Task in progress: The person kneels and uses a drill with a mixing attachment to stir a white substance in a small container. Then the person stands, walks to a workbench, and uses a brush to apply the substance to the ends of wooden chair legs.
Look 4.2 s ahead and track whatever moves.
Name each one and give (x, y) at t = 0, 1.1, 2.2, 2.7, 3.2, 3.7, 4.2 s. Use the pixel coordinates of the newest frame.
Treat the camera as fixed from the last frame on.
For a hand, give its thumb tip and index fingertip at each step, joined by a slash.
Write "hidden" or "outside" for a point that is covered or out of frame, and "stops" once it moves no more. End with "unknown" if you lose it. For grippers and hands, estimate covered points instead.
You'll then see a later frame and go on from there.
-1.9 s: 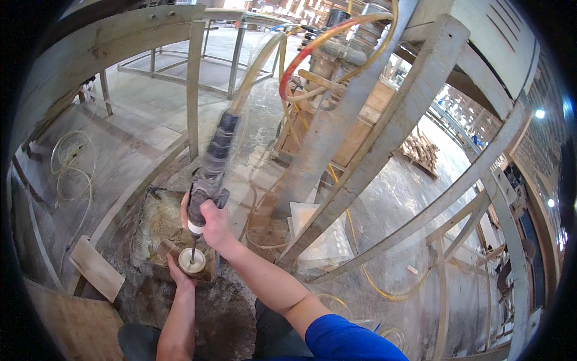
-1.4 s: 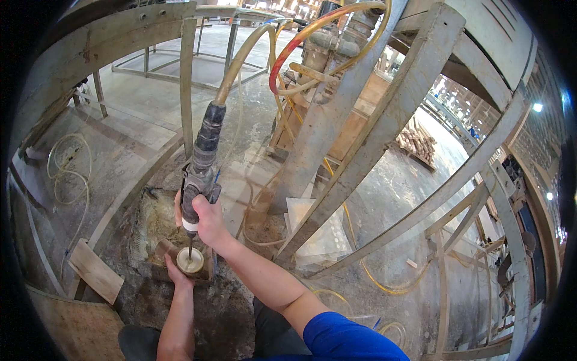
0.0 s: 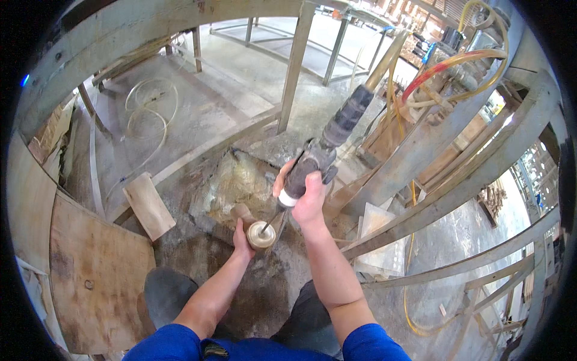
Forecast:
right hand: (320, 172)/(285, 168) (339, 167)/(289, 168) (331, 176)/(282, 166) (332, 175)/(284, 167) stops

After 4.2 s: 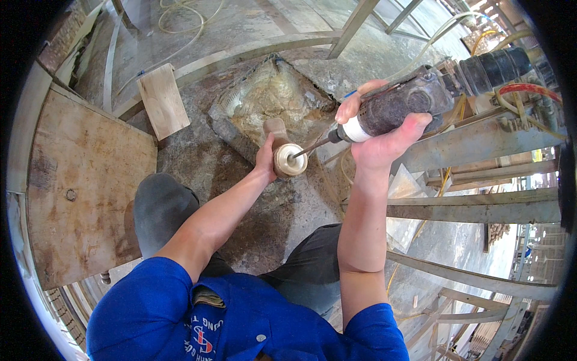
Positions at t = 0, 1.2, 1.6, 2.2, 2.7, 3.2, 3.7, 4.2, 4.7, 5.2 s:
pneumatic drill with mixing attachment: (407, 104) (405, 104) (407, 105) (413, 109) (414, 110) (416, 110) (418, 110) (418, 108) (424, 116) (425, 127)
right hand: (435, 123)/(364, 83) (436, 124)/(360, 79) (437, 125)/(362, 79) (443, 130)/(366, 81) (444, 131)/(367, 79) (449, 132)/(373, 82) (448, 129)/(373, 80) (448, 129)/(372, 80) (433, 131)/(389, 81) (449, 154)/(379, 91)

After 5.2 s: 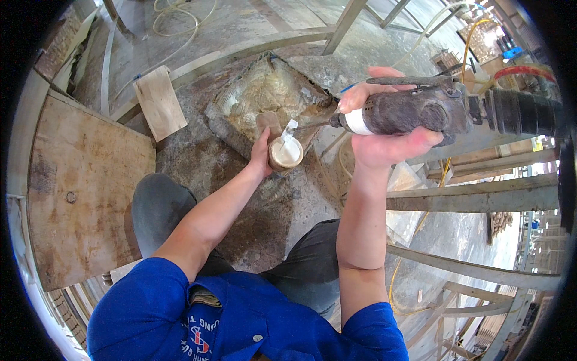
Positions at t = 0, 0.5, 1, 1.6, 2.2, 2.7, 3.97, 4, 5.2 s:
pneumatic drill with mixing attachment: (417, 112) (423, 111) (337, 79) (250, 137) (258, 115) (258, 115) hidden hidden hidden
small round glue container: (286, 153) (280, 144) (208, 73) (134, 74) (207, 194) hidden hidden hidden hidden
left hand: (267, 126)/(280, 130) (254, 125)/(267, 127) (170, 70)/(188, 61) (106, 72)/(127, 55) (172, 137)/(224, 145) unknown
right hand: (443, 138)/(369, 79) (453, 138)/(387, 72) (302, 84)/(315, 67) (265, 142)/(252, 130) (295, 275)/(296, 256) outside unknown

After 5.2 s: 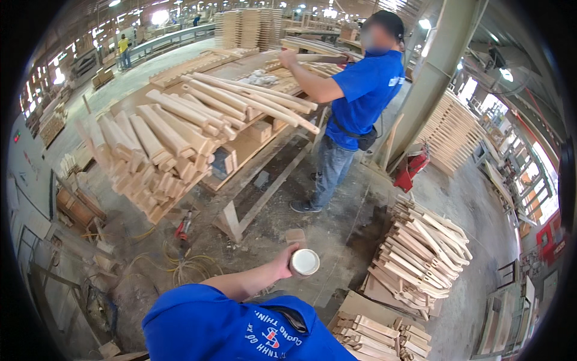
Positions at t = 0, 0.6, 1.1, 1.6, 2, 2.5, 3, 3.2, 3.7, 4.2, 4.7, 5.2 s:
small round glue container: (304, 263) (328, 223) (316, 180) (300, 171) (313, 185) (305, 183) (301, 163) (303, 157) (302, 148) (291, 110) (298, 94) (295, 89)
left hand: (298, 243)/(309, 248) (324, 204)/(334, 208) (309, 164)/(321, 167) (289, 165)/(296, 161) (296, 190)/(298, 182) (291, 186)/(291, 179) (287, 164)/(288, 157) (290, 158)/(290, 151) (289, 152)/(288, 145) (278, 113)/(277, 109) (285, 93)/(285, 91) (283, 91)/(279, 90)
right hand: (332, 306)/(331, 308) (364, 273)/(362, 277) (369, 226)/(369, 230) (375, 195)/(376, 198) (356, 172)/(357, 175) (360, 194)/(361, 195) (367, 191)/(369, 193) (370, 195)/(371, 197) (368, 185)/(368, 187) (366, 181)/(366, 184) (366, 174)/(365, 176) (346, 132)/(348, 134)

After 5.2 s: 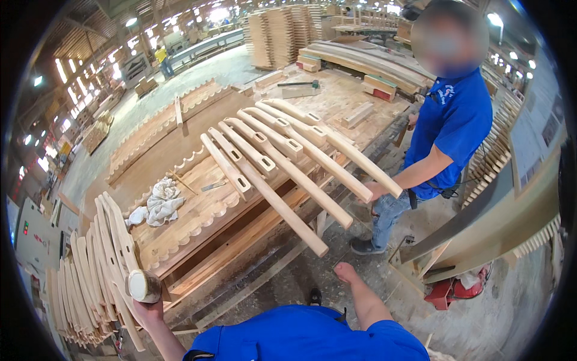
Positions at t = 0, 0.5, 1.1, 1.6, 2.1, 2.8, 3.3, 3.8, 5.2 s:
small round glue container: (144, 286) (156, 256) (167, 228) stops
thin wooden-handled brush: (184, 183) (184, 183) (184, 183) (184, 183) (178, 184) (194, 170) (336, 149) (416, 198) hidden
left hand: (131, 287)/(134, 276) (143, 251)/(147, 244) (160, 222)/(160, 231) (130, 269)/(124, 262) (135, 269)/(129, 261) (133, 271)/(127, 263) (149, 252)/(145, 241) (225, 226)/(212, 207) (158, 251)/(153, 250)
right hand: (333, 269)/(337, 272) (326, 288)/(328, 290) (330, 284)/(330, 286) (236, 267)/(240, 270) (186, 189)/(191, 182) (202, 200)/(201, 201) (348, 190)/(345, 187) (424, 227)/(422, 223) (374, 188)/(372, 183)

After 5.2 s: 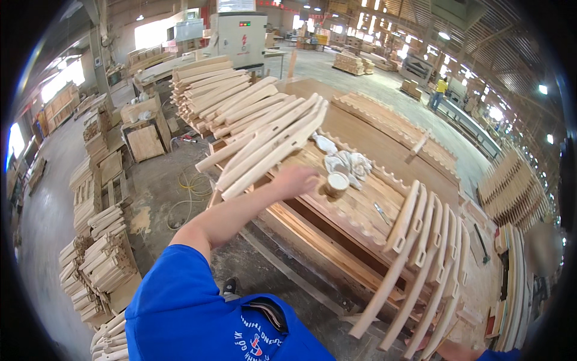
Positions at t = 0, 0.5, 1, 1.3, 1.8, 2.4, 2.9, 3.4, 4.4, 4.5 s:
thin wooden-handled brush: hidden hidden (327, 245) (314, 252) (306, 274) (334, 200) (350, 197) (361, 194) (331, 178) (312, 174)
pair of wooden chair legs: hidden hidden (224, 83) (224, 83) (223, 89) (188, 98) (205, 99) (243, 117) (240, 134) (239, 137)
left hand: (319, 184)/(317, 178) (220, 121)/(218, 106) (219, 107)/(217, 89) (219, 103)/(219, 87) (218, 102)/(215, 93) (177, 93)/(188, 92) (185, 93)/(208, 86) (217, 103)/(236, 99) (234, 124)/(238, 128) (229, 122)/(234, 126)
right hand: outside/(424, 360) (356, 300)/(363, 299) (303, 279)/(312, 283) (290, 284)/(298, 287) (284, 304)/(287, 306) (340, 229)/(343, 228) (368, 181)/(368, 183) (370, 204)/(372, 203) (346, 195)/(345, 197) (331, 189)/(331, 189)

